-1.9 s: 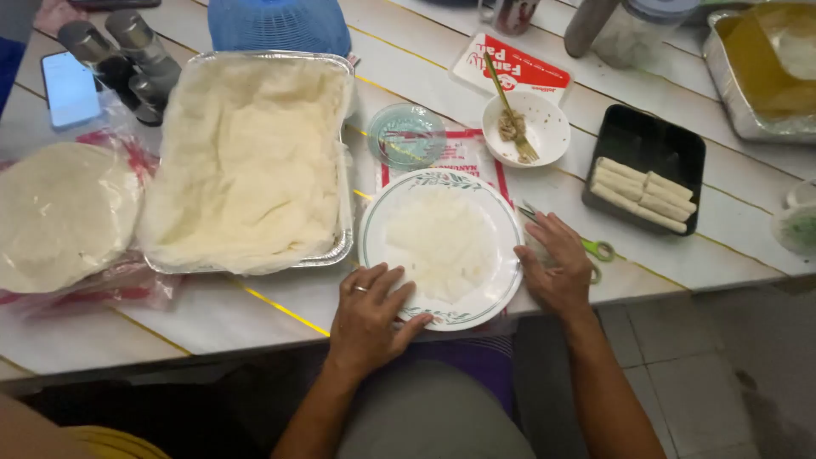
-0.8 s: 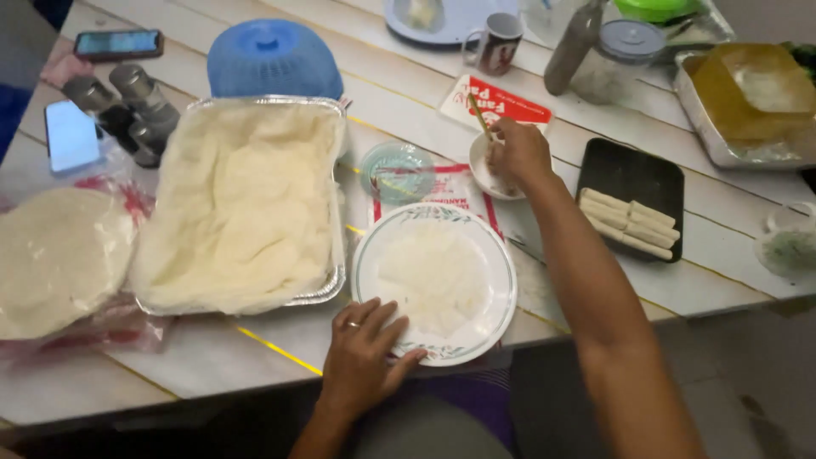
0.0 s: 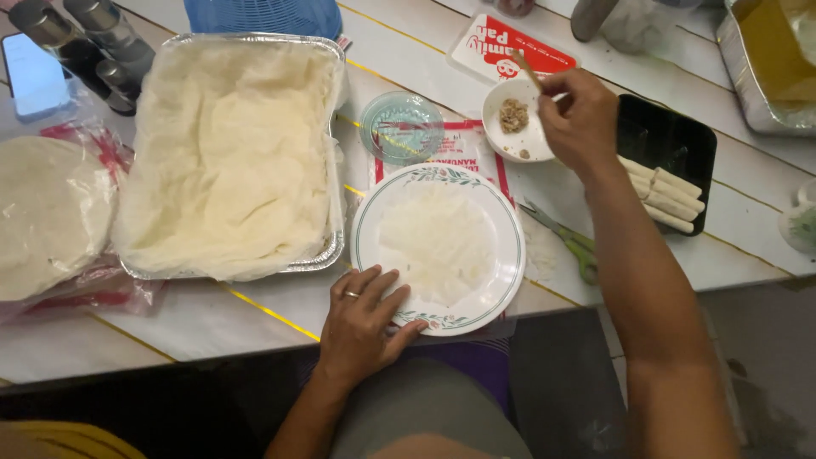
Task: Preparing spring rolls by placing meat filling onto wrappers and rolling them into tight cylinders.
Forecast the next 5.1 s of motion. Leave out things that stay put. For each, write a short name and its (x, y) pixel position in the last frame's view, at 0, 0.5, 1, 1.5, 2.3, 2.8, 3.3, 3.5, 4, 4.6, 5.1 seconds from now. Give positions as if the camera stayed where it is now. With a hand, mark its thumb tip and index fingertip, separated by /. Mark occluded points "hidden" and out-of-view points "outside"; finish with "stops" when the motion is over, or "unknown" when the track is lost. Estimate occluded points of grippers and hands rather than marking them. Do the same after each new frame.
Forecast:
gold fork: (533, 78) (571, 150) (600, 122) (563, 118) (568, 111) (583, 110) (566, 131) (577, 123) (566, 121) (578, 126) (610, 120)
portion of meat filling: (513, 116) (513, 116) (513, 116) (513, 116) (496, 127) (515, 121) (518, 130) (509, 132) (506, 132) (499, 134) (527, 113)
right hand: (545, 96)/(541, 91) (574, 147)/(570, 139) (607, 133)/(601, 126) (552, 111)/(550, 119) (573, 98)/(554, 110) (574, 101)/(564, 106) (557, 125)/(552, 130) (577, 113)/(564, 120) (554, 113)/(545, 119) (581, 115)/(562, 124) (617, 109)/(601, 114)

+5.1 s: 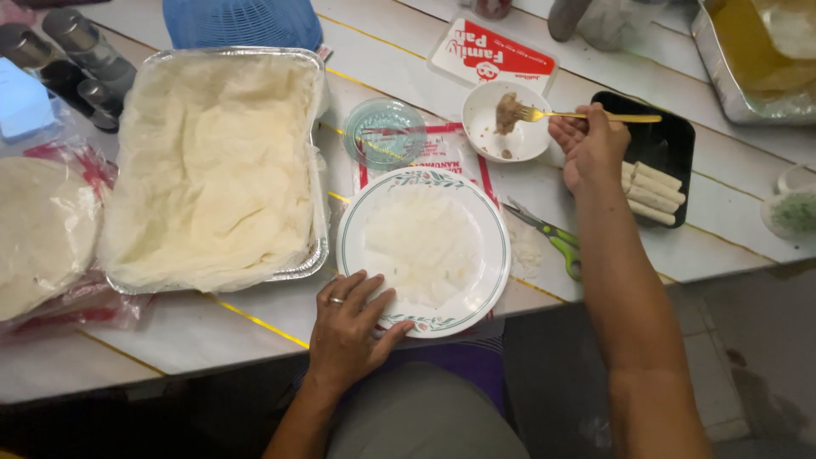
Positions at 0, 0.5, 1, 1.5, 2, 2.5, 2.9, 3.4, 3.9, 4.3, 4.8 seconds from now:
gold fork: (587, 116) (587, 117) (557, 123) (567, 110) (576, 118) (496, 162) (465, 205) (461, 220) (475, 209) (573, 128) (527, 140)
portion of meat filling: (506, 112) (504, 123) (480, 131) (484, 120) (497, 110) (433, 223) (418, 257) stops
left hand: (413, 324)/(391, 296) (412, 320)/(392, 295) (412, 322)/(393, 296) (414, 320)/(392, 295) (414, 320)/(392, 295) (401, 309)/(393, 287) (393, 301)/(391, 283) (406, 281)/(419, 261) (407, 282)/(415, 263) (408, 288)/(409, 257) (404, 287)/(400, 257)
right hand: (594, 105)/(578, 110) (592, 106)/(576, 112) (556, 112)/(541, 120) (570, 95)/(554, 104) (584, 105)/(565, 113) (496, 148)/(483, 163) (453, 206)/(445, 212) (449, 220)/(444, 224) (464, 208)/(461, 220) (573, 116)/(553, 126) (522, 146)/(523, 141)

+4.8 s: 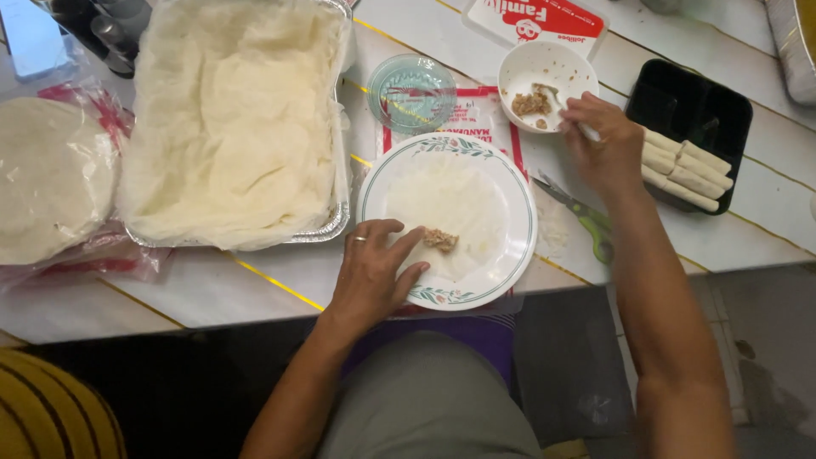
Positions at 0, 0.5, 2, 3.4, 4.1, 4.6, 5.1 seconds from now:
gold fork: (569, 115) (551, 129) stops
portion of meat filling: (439, 238) (439, 238) hidden (424, 244) (432, 238) (437, 235) (420, 238)
left hand: (423, 265)/(421, 234) (417, 262)/(417, 232) (415, 258)/(414, 234) (415, 258)/(419, 246) (539, 295)/(537, 290) (417, 251)/(422, 237) (410, 256)/(415, 235)
right hand: (562, 121)/(563, 116) (597, 152)/(570, 124) (428, 254)/(428, 235) (429, 248)/(427, 238) (550, 299)/(555, 281) (450, 246)/(444, 221) (425, 244)/(425, 234)

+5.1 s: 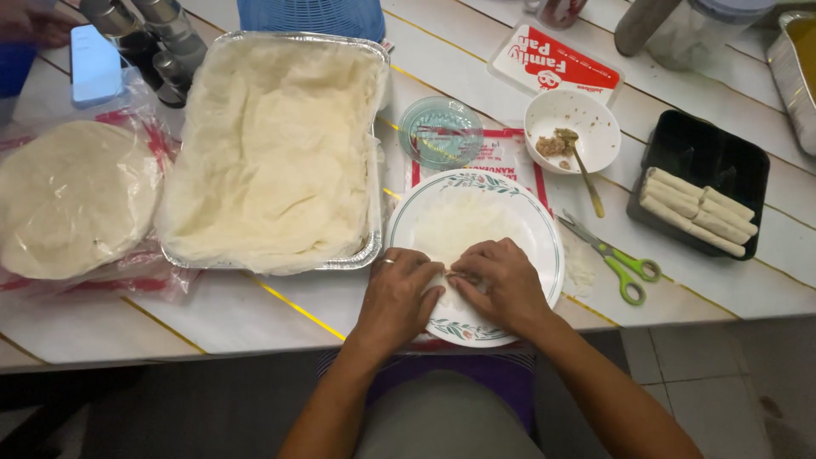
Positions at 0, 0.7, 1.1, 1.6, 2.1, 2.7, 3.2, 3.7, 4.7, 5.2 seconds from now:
portion of meat filling: (450, 273) (457, 274) (457, 273) (456, 275) (463, 274) (463, 274) (490, 292) (484, 289) (470, 268) (470, 268)
left hand: (438, 290)/(444, 269) (437, 289)/(444, 275) (439, 290)/(444, 275) (438, 291)/(443, 275) (437, 291)/(443, 270) (448, 290)/(452, 269) (471, 311)/(470, 283) (457, 305)/(457, 283) (447, 286)/(447, 263) (445, 287)/(445, 263)
right hand: (455, 279)/(455, 268) (466, 282)/(465, 268) (467, 280)/(465, 267) (460, 282)/(458, 267) (478, 289)/(468, 263) (475, 283)/(470, 271) (505, 314)/(501, 282) (503, 316)/(503, 274) (498, 291)/(515, 259) (502, 291)/(520, 255)

